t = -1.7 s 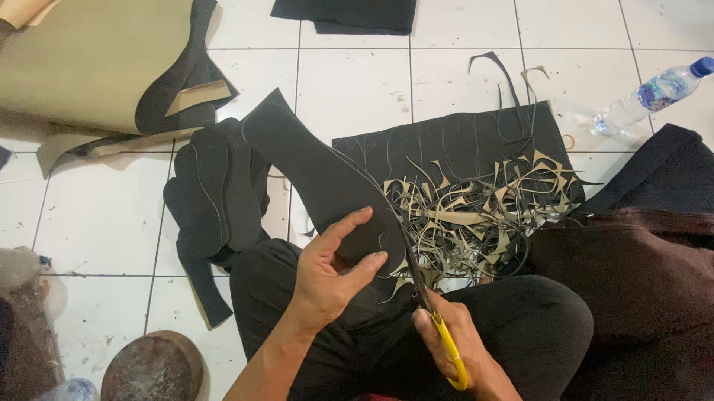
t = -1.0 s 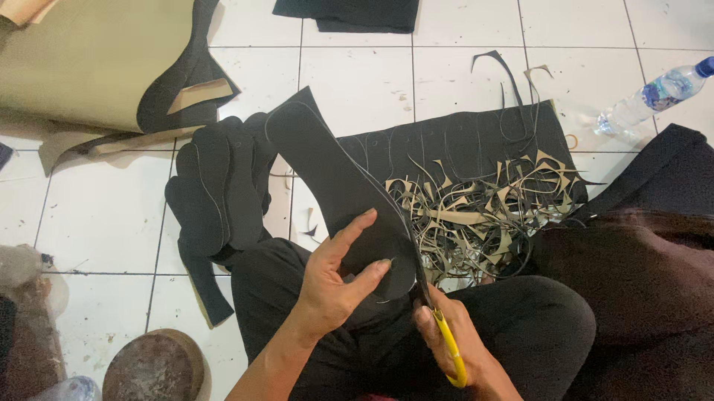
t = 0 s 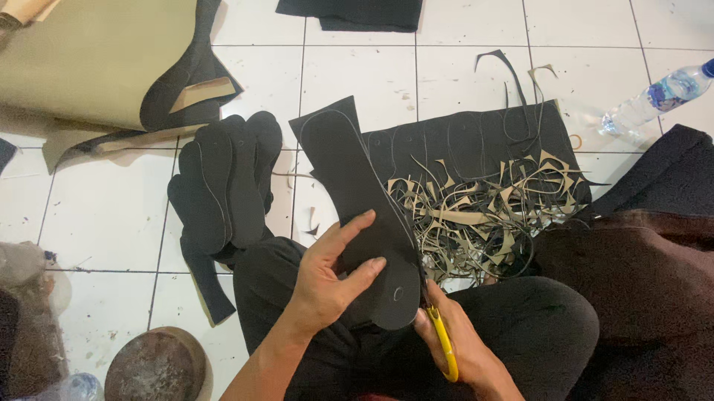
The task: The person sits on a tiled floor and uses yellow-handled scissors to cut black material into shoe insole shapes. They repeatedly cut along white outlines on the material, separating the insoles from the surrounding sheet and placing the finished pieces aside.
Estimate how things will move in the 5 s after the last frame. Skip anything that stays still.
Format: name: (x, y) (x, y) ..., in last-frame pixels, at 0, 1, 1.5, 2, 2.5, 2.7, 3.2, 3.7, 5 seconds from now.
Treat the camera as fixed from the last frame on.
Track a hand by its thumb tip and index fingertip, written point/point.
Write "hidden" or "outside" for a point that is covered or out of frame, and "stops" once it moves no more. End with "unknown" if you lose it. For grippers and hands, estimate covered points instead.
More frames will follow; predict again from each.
black insole piece with oval mark at toe: (363, 218) (375, 252) (378, 257) (390, 285) (391, 289) (398, 298) (406, 304) (401, 323) (352, 324)
left hand: (381, 267)/(376, 221) (377, 263)/(375, 220) (380, 266)/(376, 222) (385, 263)/(383, 216) (387, 266)/(383, 219) (395, 279)/(395, 233) (400, 286)/(400, 237) (400, 282)/(398, 242) (377, 286)/(393, 250)
right hand: (413, 315)/(405, 295) (412, 318)/(399, 298) (410, 311)/(407, 321) (401, 331)/(396, 292) (403, 325)/(396, 295) (404, 320)/(397, 291) (415, 314)/(403, 286) (411, 301)/(400, 271) (426, 312)/(442, 321)

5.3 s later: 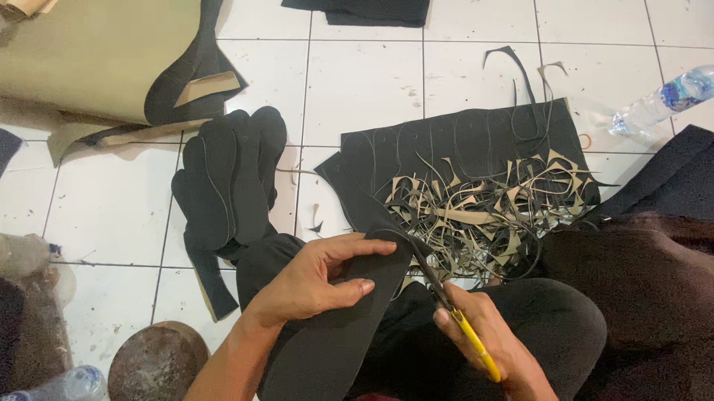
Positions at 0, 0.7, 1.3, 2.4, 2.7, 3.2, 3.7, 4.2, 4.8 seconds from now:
yellow-handled scissors: (451, 309) (440, 300) (428, 304) (434, 302) (427, 299) (436, 300) (440, 299) (442, 301) (444, 305)
black insole piece with oval mark at toe: (340, 323) (387, 292) (310, 239) (314, 206) (361, 215) (346, 216) (349, 204) (348, 192) (352, 185)
left hand: (371, 292)/(391, 254) (392, 281)/(384, 216) (398, 249)/(396, 240) (388, 241)/(364, 255) (393, 253)/(372, 251) (409, 255)/(394, 240) (399, 254)/(389, 227) (398, 254)/(391, 225) (390, 251)/(389, 218)
right hand: (434, 315)/(456, 328) (424, 294)/(416, 312) (412, 312)/(404, 300) (420, 303)/(423, 320) (413, 300)/(403, 304) (423, 302)/(409, 272) (425, 299)/(420, 306) (427, 303)/(421, 303) (429, 310)/(435, 320)

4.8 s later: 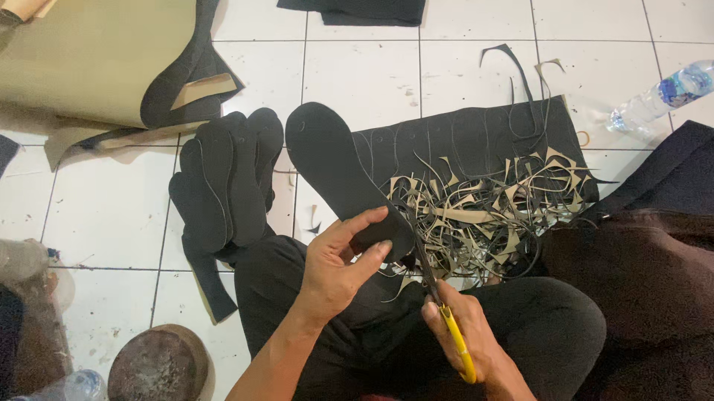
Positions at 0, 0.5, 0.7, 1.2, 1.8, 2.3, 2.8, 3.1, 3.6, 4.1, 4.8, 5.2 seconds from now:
yellow-handled scissors: (442, 304) (445, 306) (447, 306) (451, 292) (476, 265) (498, 237) (485, 230) (485, 223) (476, 222) (412, 275) (430, 324) (433, 321)
black insole piece with oval mark at toe: (348, 185) (350, 185) (352, 184) (357, 193) (245, 187) (221, 184) stops
black insole piece with oval mark at heel: (345, 202) (345, 202) (345, 202) (345, 202) (345, 202) (345, 202) (345, 202) (345, 202) (368, 179) (372, 222) (364, 192) (362, 190)
left hand: (386, 251)/(384, 218) (382, 253)/(384, 221) (382, 252)/(385, 223) (378, 249)/(385, 224) (259, 247)/(258, 220) (274, 283)/(248, 262) (356, 254)/(339, 249) (366, 227)/(338, 219) (362, 210)/(350, 202) (382, 292)/(380, 265) (405, 271)/(384, 224) (401, 269)/(386, 228)
right hand: (427, 310)/(433, 320) (431, 313)/(445, 323) (433, 314)/(449, 324) (439, 301)/(451, 317) (474, 265)/(462, 294) (483, 252)/(494, 269) (483, 257)/(495, 253) (483, 251)/(492, 245) (462, 246)/(470, 248) (393, 287)/(407, 291) (419, 335)/(395, 308) (419, 325)/(415, 337)

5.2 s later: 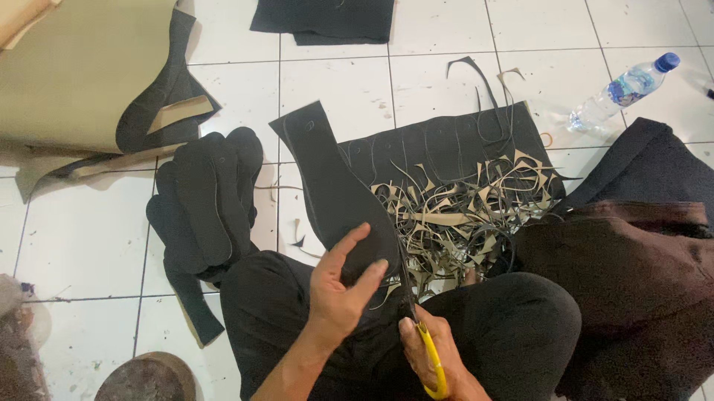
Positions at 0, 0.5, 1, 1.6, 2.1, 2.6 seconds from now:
black insole piece with oval mark at heel: (337, 197) (318, 186) (318, 182) (332, 196) (339, 206) (357, 217)
left hand: (379, 270)/(363, 233) (355, 256)/(338, 214) (357, 258)/(341, 215) (363, 268)/(347, 223) (363, 269)/(350, 222) (376, 284)/(371, 235)
right hand: (403, 326)/(400, 338) (400, 332)/(388, 318) (401, 333)/(389, 324) (403, 325)/(398, 335) (403, 326)/(388, 314) (407, 315)/(395, 296)

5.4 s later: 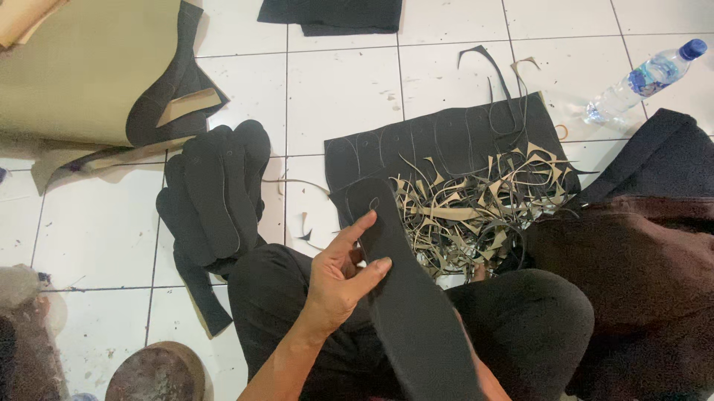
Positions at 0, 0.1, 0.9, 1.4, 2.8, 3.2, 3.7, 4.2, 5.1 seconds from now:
black insole piece with oval mark at heel: (406, 294) (396, 292) (407, 311) (409, 328) (355, 331) (341, 314) (310, 280) (309, 287) (293, 261)
left hand: (380, 271)/(367, 225) (371, 257)/(365, 227) (387, 274)/(381, 230) (399, 297)/(402, 252) (370, 296)/(391, 257) (350, 252)/(369, 208) (379, 273)/(384, 246) (396, 262)/(398, 256) (377, 256)/(385, 264)

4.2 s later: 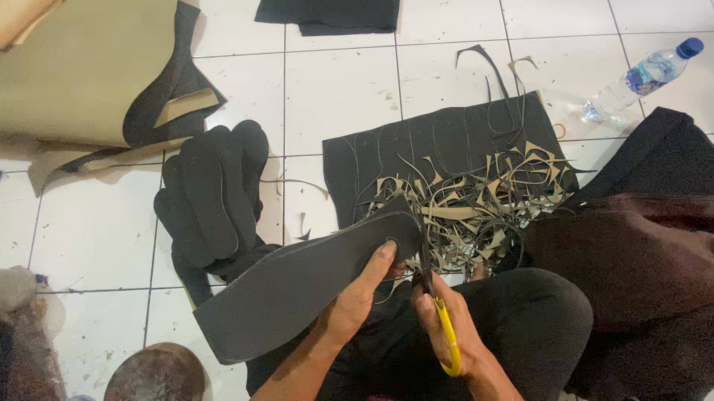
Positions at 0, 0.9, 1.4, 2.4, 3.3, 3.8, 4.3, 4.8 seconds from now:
yellow-handled scissors: (435, 297) (439, 305) (415, 301) (431, 301) (432, 313) (425, 317) stops
black insole piece with oval mark at heel: (307, 285) (291, 259) (353, 216) (341, 205) (337, 195) (322, 180) (322, 180) (332, 191)
left hand: (394, 260)/(396, 254) (375, 254)/(383, 262) (379, 243)/(361, 234) (384, 256)/(370, 218) (367, 255)/(366, 221) (351, 242)/(325, 187) (351, 243)/(332, 190) (363, 250)/(352, 204)
right hand: (421, 301)/(406, 291) (425, 308)/(433, 322) (402, 305)/(402, 317) (416, 304)/(406, 298) (417, 318)/(433, 329) (411, 324)/(424, 334) (410, 325)/(424, 335) (410, 327)/(418, 335)

